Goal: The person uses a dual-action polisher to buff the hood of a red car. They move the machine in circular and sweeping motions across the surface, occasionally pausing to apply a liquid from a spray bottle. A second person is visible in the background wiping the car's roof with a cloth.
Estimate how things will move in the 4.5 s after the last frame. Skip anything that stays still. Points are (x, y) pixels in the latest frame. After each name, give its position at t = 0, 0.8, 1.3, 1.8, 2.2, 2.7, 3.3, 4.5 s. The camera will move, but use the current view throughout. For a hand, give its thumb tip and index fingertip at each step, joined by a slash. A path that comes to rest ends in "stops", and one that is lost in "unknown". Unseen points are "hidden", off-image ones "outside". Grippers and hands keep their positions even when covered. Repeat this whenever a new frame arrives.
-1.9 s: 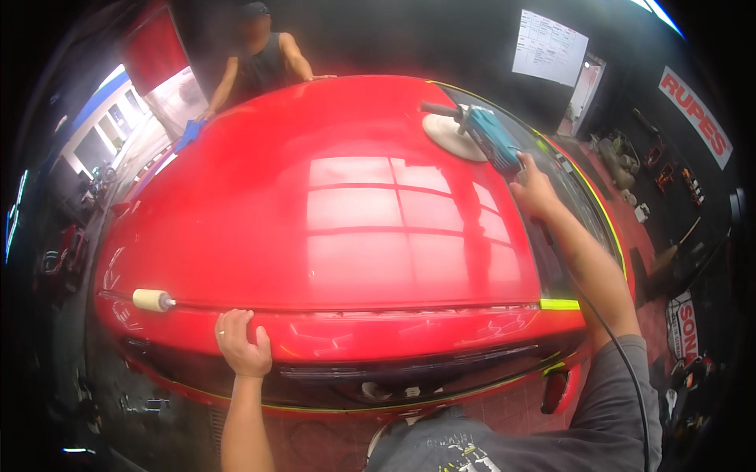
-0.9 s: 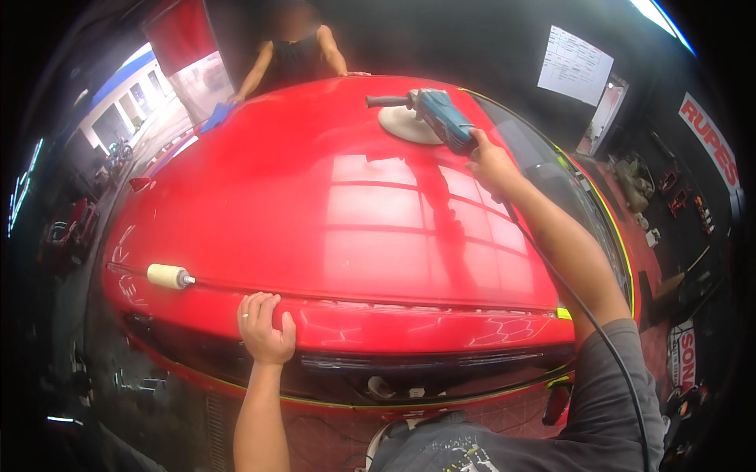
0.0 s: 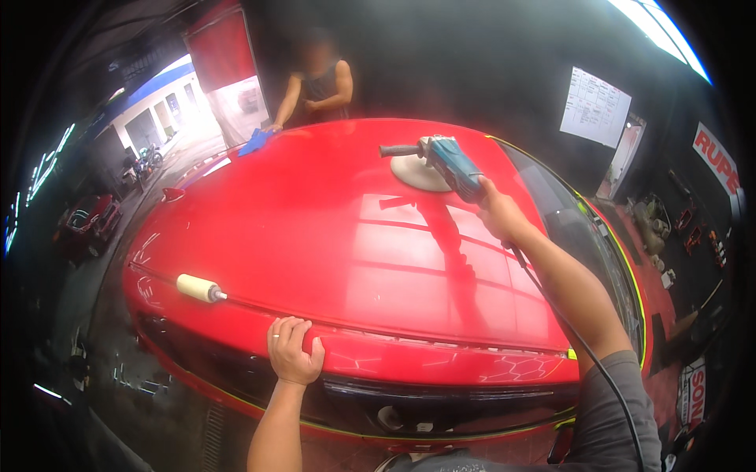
teal electric polisher with white pad: (445, 164) (430, 170) (515, 195) (456, 160) (420, 156) (515, 192) (421, 194) (467, 225)
right hand: (480, 213)/(484, 178) (477, 219)/(479, 177) (550, 250)/(559, 211) (490, 204)/(496, 174) (451, 198)/(458, 164) (544, 243)/(551, 211) (480, 240)/(473, 199) (528, 288)/(521, 246)

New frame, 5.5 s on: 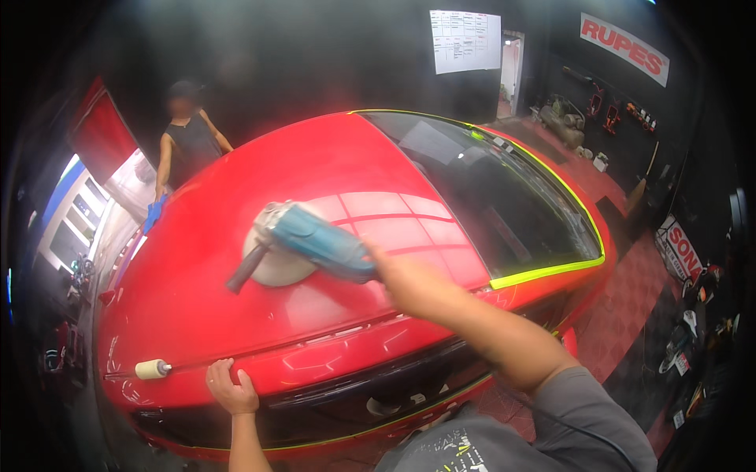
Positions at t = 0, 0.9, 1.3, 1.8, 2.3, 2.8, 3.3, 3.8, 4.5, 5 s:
teal electric polisher with white pad: (305, 238) (301, 248) (270, 264) (411, 240) (389, 243) (336, 254) (280, 262) (386, 222) (373, 224) (262, 275)
right hand: (392, 278)/(369, 238) (373, 312)/(364, 248) (299, 347)/(312, 273) (412, 333)/(447, 272) (391, 342)/(422, 277) (346, 359)/(377, 290) (302, 356)/(322, 287) (401, 302)/(420, 245) (387, 302)/(413, 245) (298, 359)/(308, 290)

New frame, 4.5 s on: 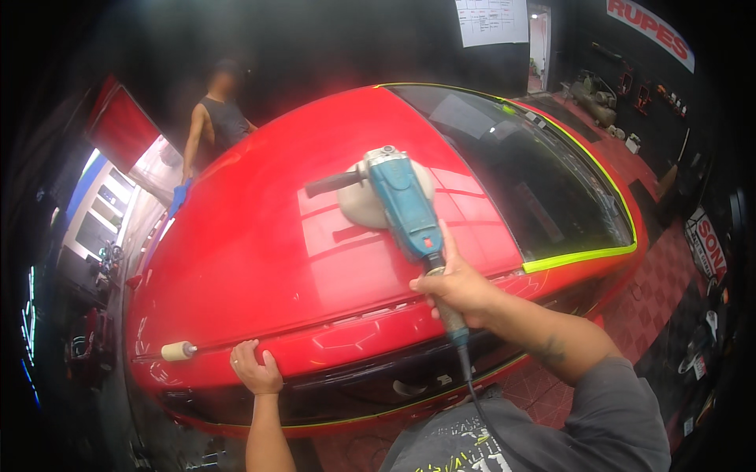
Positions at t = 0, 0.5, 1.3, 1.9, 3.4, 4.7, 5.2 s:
teal electric polisher with white pad: (400, 201) (283, 256) (459, 224) (279, 254) (483, 200) (456, 135) (509, 209)
right hand: (414, 284)/(443, 223) (319, 343)/(332, 270) (482, 315)/(507, 251) (312, 329)/(326, 254) (539, 261)/(541, 210) (502, 179)/(499, 144) (558, 275)/(562, 223)

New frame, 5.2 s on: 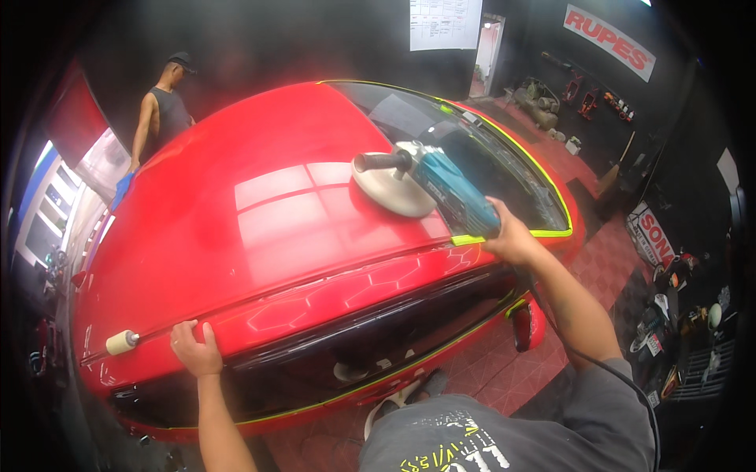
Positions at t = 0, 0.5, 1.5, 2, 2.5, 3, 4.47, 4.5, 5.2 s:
teal electric polisher with white pad: (435, 185) (421, 173) (273, 147) (345, 141) (376, 164) (277, 169) (279, 126) (308, 119) (347, 106)
right hand: (487, 245)/(488, 197) (475, 230)/(476, 184) (344, 170)/(326, 136) (413, 177)/(399, 136) (439, 213)/(434, 165) (353, 208)/(331, 169) (342, 150)/(332, 119) (359, 147)/(348, 115) (369, 142)/(380, 107)

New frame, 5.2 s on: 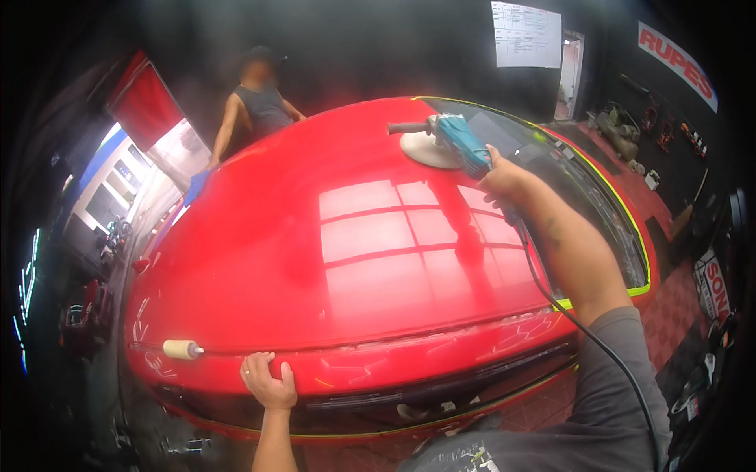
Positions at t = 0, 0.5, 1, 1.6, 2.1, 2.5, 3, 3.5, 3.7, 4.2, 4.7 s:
teal electric polisher with white pad: (456, 142) (404, 170) (447, 181) (368, 211) (405, 156) (433, 137) (311, 176) (466, 174) (469, 189) (352, 234) (510, 237)
left hand: (285, 365)/(271, 359) (284, 364)/(272, 358) (287, 361)/(273, 354) (284, 362)/(271, 357) (287, 363)/(272, 356) (287, 365)/(271, 357) (286, 365)/(271, 357) (285, 361)/(271, 355) (284, 362)/(270, 356) (275, 367)/(262, 361) (266, 366)/(255, 362)
right hand: (479, 186)/(489, 146) (452, 208)/(455, 165) (499, 223)/(503, 179) (432, 254)/(431, 202) (439, 185)/(451, 150) (449, 153)/(469, 133) (348, 192)/(352, 157) (515, 214)/(518, 174) (519, 233)/(522, 191) (404, 288)/(399, 226) (521, 318)/(536, 250)

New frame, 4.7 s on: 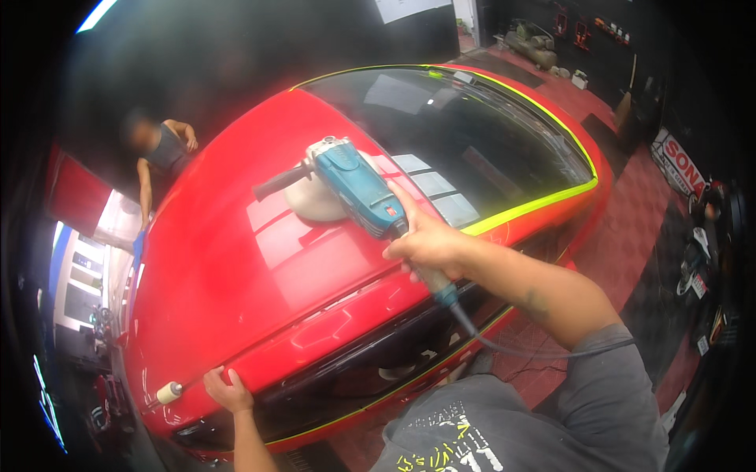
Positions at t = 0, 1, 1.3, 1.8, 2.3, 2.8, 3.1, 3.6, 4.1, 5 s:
teal electric polisher with white pad: (351, 185) (370, 169) (341, 140) (326, 138) (307, 153) (271, 183) (249, 219) (345, 177) (278, 215) (281, 175)
right hand: (386, 256)/(394, 185) (381, 239)/(408, 179) (352, 186)/(377, 143) (335, 188)/(355, 142) (314, 212)/(337, 159) (282, 251)/(303, 191) (277, 296)/(285, 230) (371, 252)/(393, 187) (306, 295)/(327, 222) (301, 228)/(318, 167)

